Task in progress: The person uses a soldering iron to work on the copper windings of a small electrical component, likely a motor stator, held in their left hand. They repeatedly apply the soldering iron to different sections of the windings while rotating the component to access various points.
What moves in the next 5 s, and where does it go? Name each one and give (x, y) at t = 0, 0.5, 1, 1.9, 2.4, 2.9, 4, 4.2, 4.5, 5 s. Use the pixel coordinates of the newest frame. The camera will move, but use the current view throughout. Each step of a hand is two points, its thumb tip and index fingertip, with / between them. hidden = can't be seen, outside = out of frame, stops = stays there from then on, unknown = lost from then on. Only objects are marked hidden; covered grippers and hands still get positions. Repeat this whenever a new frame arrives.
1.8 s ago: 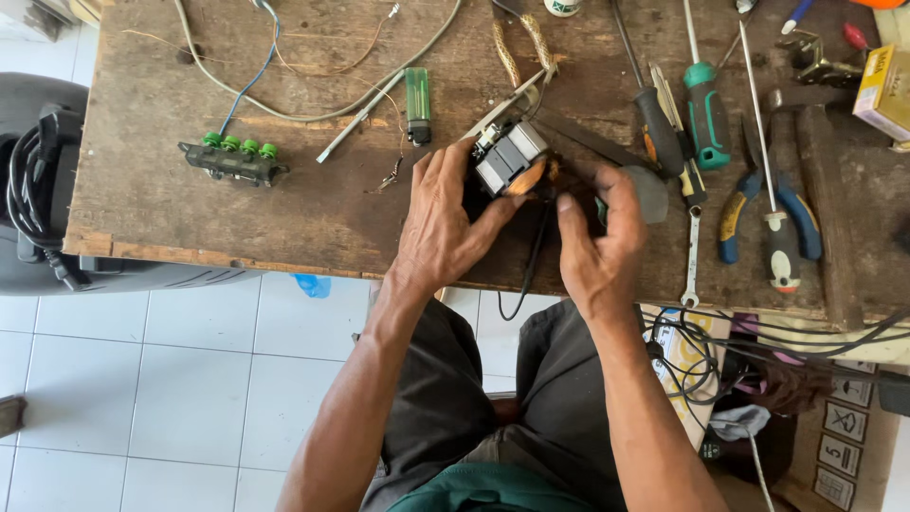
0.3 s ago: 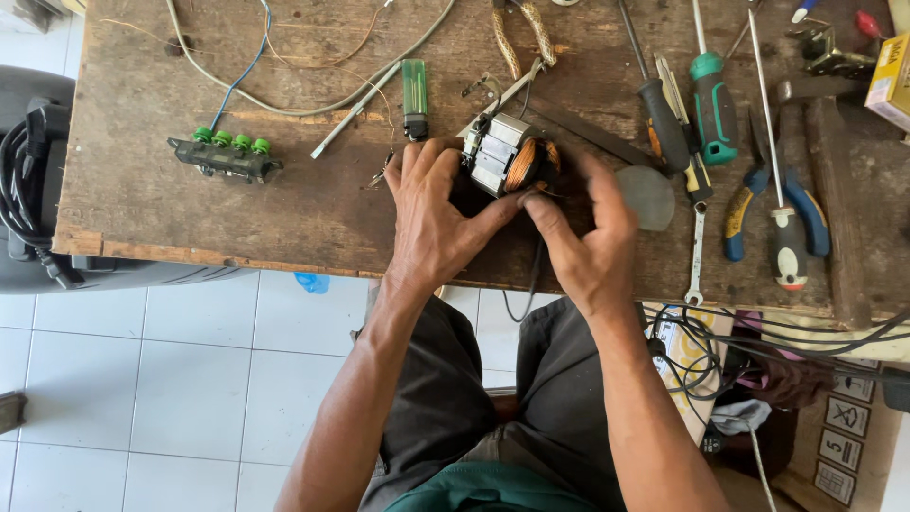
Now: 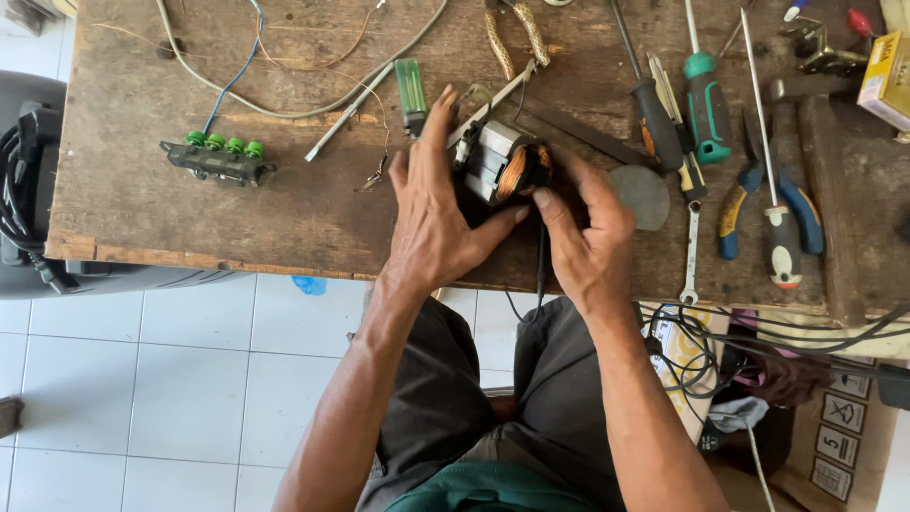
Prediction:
motor stator with copper windings: (505, 164) (491, 157) (490, 163) (497, 175) (499, 174) (494, 177) (504, 181) stops
left hand: (527, 210)/(446, 103) (522, 203)/(451, 128) (523, 212)/(451, 134) (531, 220)/(464, 136) (532, 222)/(463, 138) (524, 214)/(460, 138) (529, 218)/(467, 142) stops
right hand: (543, 191)/(553, 150) (543, 183)/(548, 157) (537, 189)/(545, 160) (552, 194)/(542, 150) (548, 192)/(550, 159) (554, 191)/(548, 168) (563, 194)/(552, 173) stops

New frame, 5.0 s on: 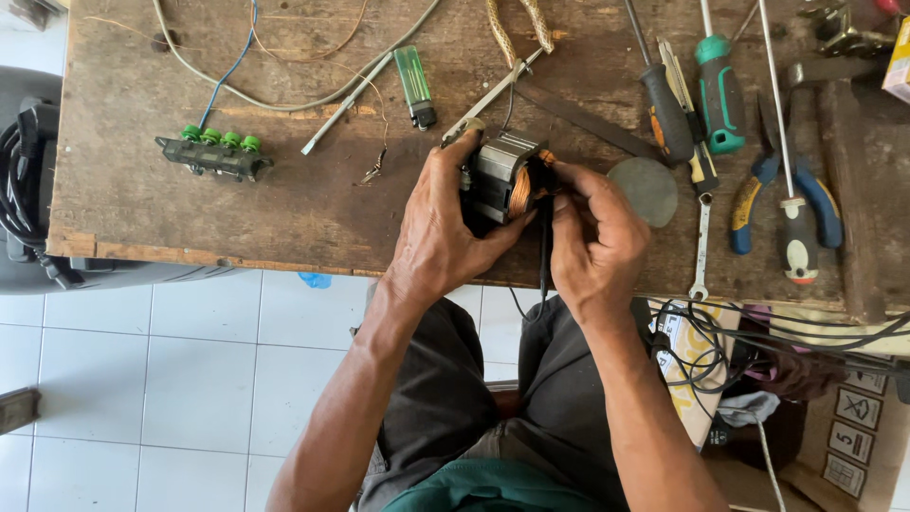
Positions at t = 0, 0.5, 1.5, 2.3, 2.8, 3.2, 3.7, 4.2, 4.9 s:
motor stator with copper windings: (506, 178) (509, 181) (506, 177) (491, 164) (487, 171) (494, 179) stops
gray corded pen-shaped soldering probe: (545, 245) (545, 245) (545, 245) (545, 245) (545, 245) (547, 231) (608, 241) (543, 244) (529, 237)
left hand: (530, 215)/(471, 136) (527, 215)/(478, 138) (525, 213)/(473, 136) (533, 221)/(446, 139) (505, 214)/(417, 116) (518, 238)/(464, 137) (517, 244)/(471, 133) stops
right hand: (564, 193)/(556, 168) (568, 190)/(554, 174) (565, 195)/(552, 173) (533, 171)/(549, 132) (527, 164)/(545, 120) (538, 234)/(549, 205) (569, 224)/(602, 192) (518, 230)/(526, 203) (508, 210)/(514, 186)

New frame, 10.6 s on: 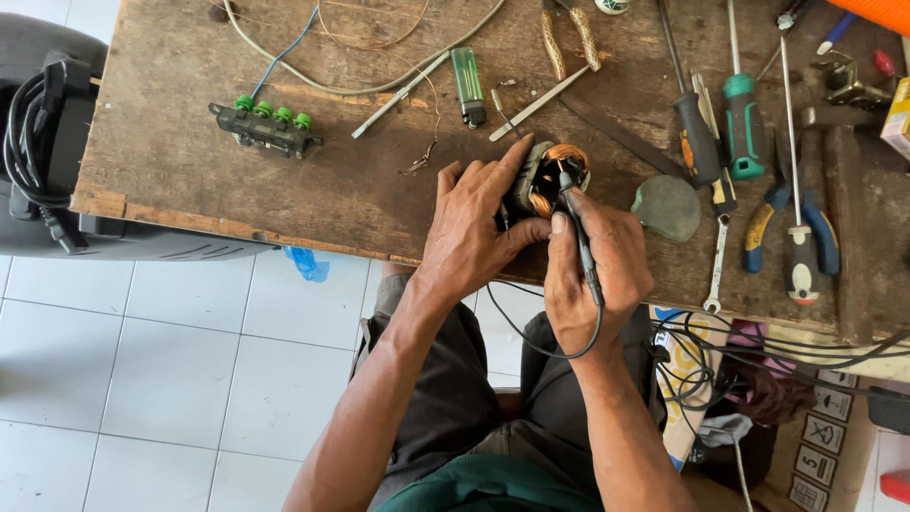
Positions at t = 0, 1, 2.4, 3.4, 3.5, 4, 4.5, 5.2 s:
gray corded pen-shaped soldering probe: (580, 233) (587, 223) (601, 242) (637, 211) (635, 212) (631, 210) stops
right hand: (563, 214)/(576, 193) (567, 208)/(583, 184) (587, 219)/(597, 199) (615, 187)/(614, 170) (608, 191)/(607, 174) (597, 198)/(605, 175) (605, 196)/(610, 178) (595, 199)/(604, 179)

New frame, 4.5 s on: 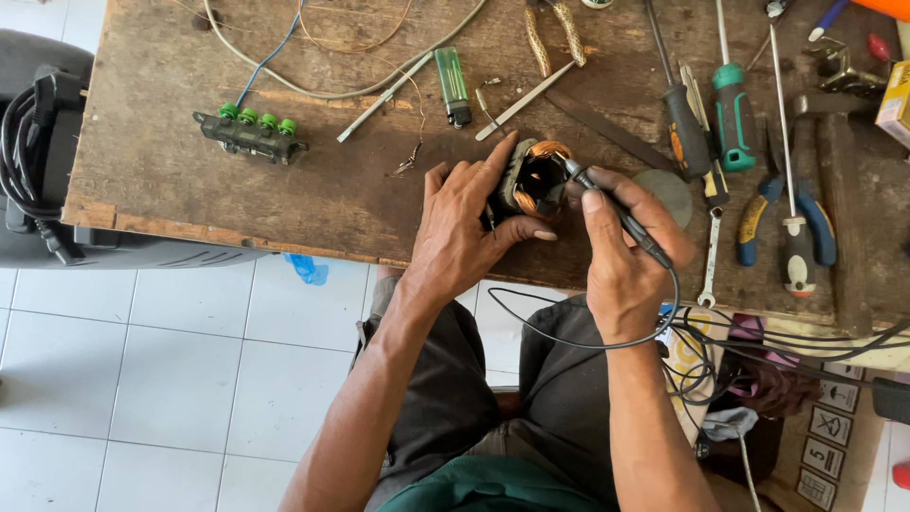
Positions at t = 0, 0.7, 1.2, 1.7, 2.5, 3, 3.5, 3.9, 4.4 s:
gray corded pen-shaped soldering probe: (617, 210) (613, 210) (625, 204) (632, 172) (631, 170) (642, 164) (649, 164) stops
right hand: (591, 194)/(597, 175) (581, 197)/(591, 176) (601, 194)/(617, 165) (592, 159)/(595, 147) (593, 155)/(594, 155) (603, 148)/(601, 148) (611, 148)/(605, 147) stops

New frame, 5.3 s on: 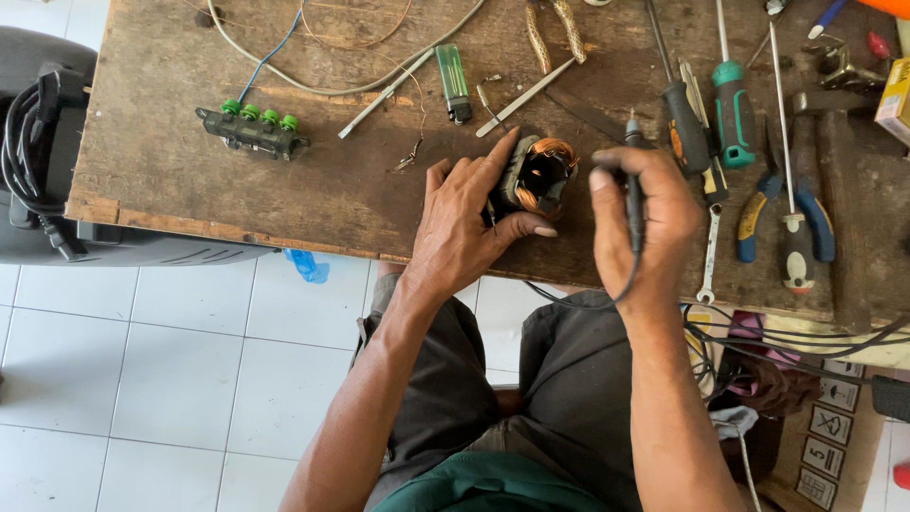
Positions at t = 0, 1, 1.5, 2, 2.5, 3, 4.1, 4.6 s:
gray corded pen-shaped soldering probe: (634, 185) (611, 180) (608, 174) (597, 169) (590, 174) (596, 170) (603, 173) (608, 170)
right hand: (600, 170)/(598, 158) (578, 170)/(585, 150) (582, 156)/(582, 121) (558, 164)/(570, 143) (558, 162)/(558, 148) (562, 165)/(561, 149) (565, 170)/(581, 148) (566, 166)/(583, 152)

